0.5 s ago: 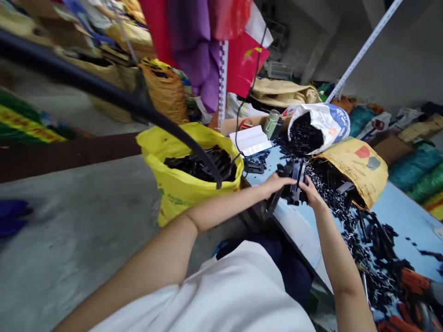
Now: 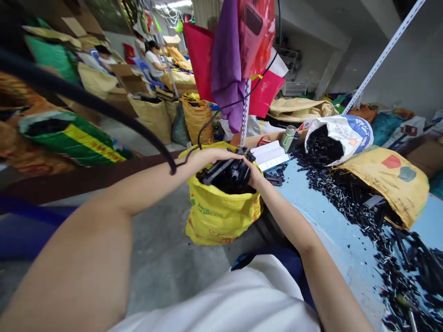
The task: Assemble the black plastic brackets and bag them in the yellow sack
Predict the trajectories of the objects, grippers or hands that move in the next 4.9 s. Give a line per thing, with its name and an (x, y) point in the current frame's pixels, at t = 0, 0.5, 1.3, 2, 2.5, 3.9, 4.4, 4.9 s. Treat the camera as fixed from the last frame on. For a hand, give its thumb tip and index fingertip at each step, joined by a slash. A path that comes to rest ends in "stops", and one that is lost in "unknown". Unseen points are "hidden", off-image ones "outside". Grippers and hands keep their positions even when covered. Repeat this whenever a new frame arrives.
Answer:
bunch of assembled black brackets: (230, 173) (240, 176) hidden hidden hidden hidden hidden hidden
black plastic bracket body: (374, 201) (374, 201) (374, 201) (374, 201) (371, 202) (347, 242) (345, 240) (327, 252)
short black plastic link: hidden hidden hidden hidden (304, 196) (330, 242) (333, 238) (315, 238)
left hand: (241, 157)/(234, 156) (240, 174)/(235, 167) (292, 175)/(284, 167) (285, 175)/(284, 172) (302, 199)/(305, 195) (332, 245)/(338, 240) (337, 235)/(344, 233) (318, 249)/(330, 245)

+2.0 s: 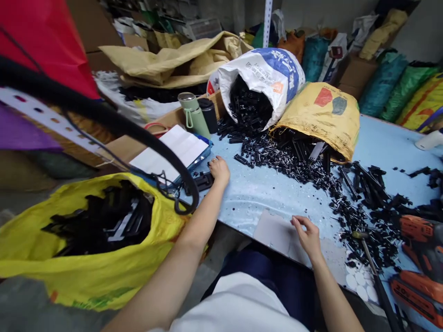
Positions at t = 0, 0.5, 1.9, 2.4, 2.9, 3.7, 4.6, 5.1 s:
black plastic bracket body: (317, 151) (317, 150) (296, 225) (292, 226) (286, 232) (274, 229) (269, 227) (268, 228)
short black plastic link: hidden (251, 175) (284, 224) (285, 220) (275, 218) (256, 222) (252, 221) (252, 222)
left hand: (216, 162)/(216, 157) (247, 181)/(251, 174) (286, 229)/(292, 217) (285, 220)/(294, 209) (279, 229)/(290, 218) (286, 251)/(285, 229) (283, 244)/(282, 228) (285, 247)/(281, 231)
right hand: (293, 219)/(290, 220) (308, 153)/(319, 145) (296, 230)/(291, 211) (289, 225)/(292, 204) (333, 185)/(338, 178) (293, 248)/(297, 244) (295, 242)/(298, 241) (294, 244)/(298, 241)

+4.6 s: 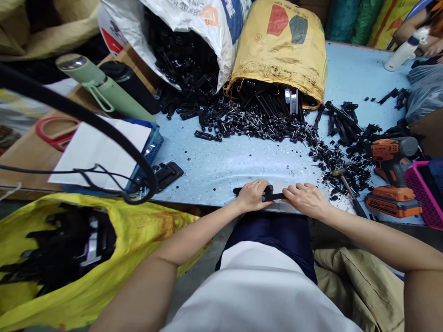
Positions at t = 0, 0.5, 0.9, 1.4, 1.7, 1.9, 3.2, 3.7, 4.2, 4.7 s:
black plastic bracket body: (256, 192) (256, 193) (271, 187) (271, 187) (271, 186) (271, 186) (278, 190) (277, 191) (281, 207) (293, 247)
short black plastic link: (239, 192) (238, 193) (262, 195) (262, 195) (262, 195) (262, 195) hidden hidden (274, 207) hidden
long black plastic lever: (278, 196) (278, 196) (294, 194) (299, 194) (299, 194) (299, 194) (300, 191) (297, 194) (297, 211) (314, 257)
left hand: (274, 201)/(269, 188) (276, 203)/(269, 191) (251, 136)/(251, 132) (247, 150)/(249, 139) (250, 174)/(251, 172) (251, 180)/(253, 177) (285, 202)/(282, 185) (284, 200)/(281, 186) (279, 197)/(269, 201) (270, 240)/(295, 229)
right hand: (283, 196)/(286, 194) (283, 198)/(286, 194) (293, 198)/(298, 194) (295, 126)/(293, 120) (294, 142)/(291, 138) (294, 154)/(292, 151) (288, 194)/(284, 189) (291, 198)/(286, 188) (300, 215)/(308, 208) (303, 232)/(277, 211)

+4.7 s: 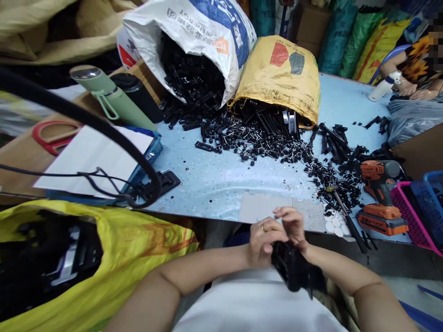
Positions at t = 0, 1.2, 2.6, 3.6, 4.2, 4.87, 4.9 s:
black plastic bracket body: (289, 264) (259, 167) stops
black plastic bracket body: (290, 121) (291, 171) (272, 187) (271, 204) (254, 202) stops
short black plastic link: (207, 148) (206, 151) (265, 189) (257, 194) (258, 204) (258, 217) (258, 217)
long black plastic lever: hidden hidden hidden (336, 138) (301, 204) (339, 230) (337, 231)
left hand: (269, 257)/(292, 245) (209, 154)/(206, 148) (264, 185)/(267, 175) (271, 208)/(275, 202) (284, 190)/(287, 184) (316, 210)/(319, 209) (317, 212)/(321, 210)
right hand: (300, 248)/(274, 226) (281, 173)/(282, 170) (269, 191)/(266, 174) (326, 140)/(328, 137) (299, 206)/(298, 198) (334, 232)/(331, 221) (332, 230)/(329, 219)

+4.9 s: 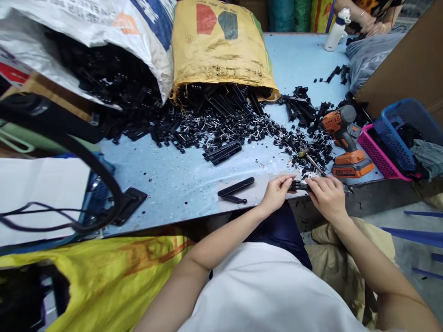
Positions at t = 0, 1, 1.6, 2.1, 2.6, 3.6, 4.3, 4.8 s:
black plastic bracket body: (236, 186) (238, 188) (249, 184) stops
short black plastic link: (235, 199) (218, 193) (238, 193) (238, 193) (238, 193) (238, 193) (237, 189) (237, 190)
long black plastic lever: (301, 186) (252, 186) (264, 186) (268, 186) stops
left hand: (289, 176)/(294, 174) (257, 194)/(250, 183) (256, 149)/(259, 148) (230, 163)/(236, 161) (217, 184)/(226, 189) (228, 184)/(237, 178) (243, 193)/(242, 197) (241, 194)/(241, 198)
right hand: (308, 189)/(304, 180) (262, 189)/(265, 187) (271, 190)/(274, 186) (275, 139)/(272, 144) (263, 177)/(263, 180) (266, 186)/(258, 180) (232, 190)/(225, 179) (234, 190)/(227, 181)

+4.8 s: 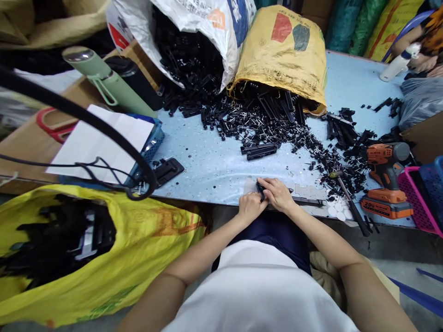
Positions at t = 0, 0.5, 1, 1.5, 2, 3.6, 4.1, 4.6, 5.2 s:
black plastic bracket body: (270, 189) (271, 187) (277, 195) (279, 192) (289, 225) (248, 155) stops
long black plastic lever: (304, 200) (304, 200) (296, 201) (309, 197) (310, 229) hidden hidden hidden hidden
black plastic bracket body: hidden hidden hidden hidden hidden (306, 116) (290, 181) (286, 183) (284, 185)
short black plastic link: hidden hidden hidden hidden hidden (197, 117) (256, 165) (271, 183) (272, 178)
left hand: (264, 197)/(261, 201) (271, 197)/(268, 194) (280, 183)/(271, 188) (279, 181)/(268, 187) (284, 211)/(274, 214) (209, 106)/(209, 107) (256, 165)/(253, 168) (275, 184)/(279, 174) (272, 179)/(278, 172)
right hand: (261, 192)/(256, 180) (272, 199)/(271, 183) (289, 203)/(300, 203) (279, 201)/(284, 189) (316, 227)/(316, 220) (300, 130)/(301, 127) (285, 187)/(288, 178) (285, 185)/(279, 170) (280, 187)/(274, 172)

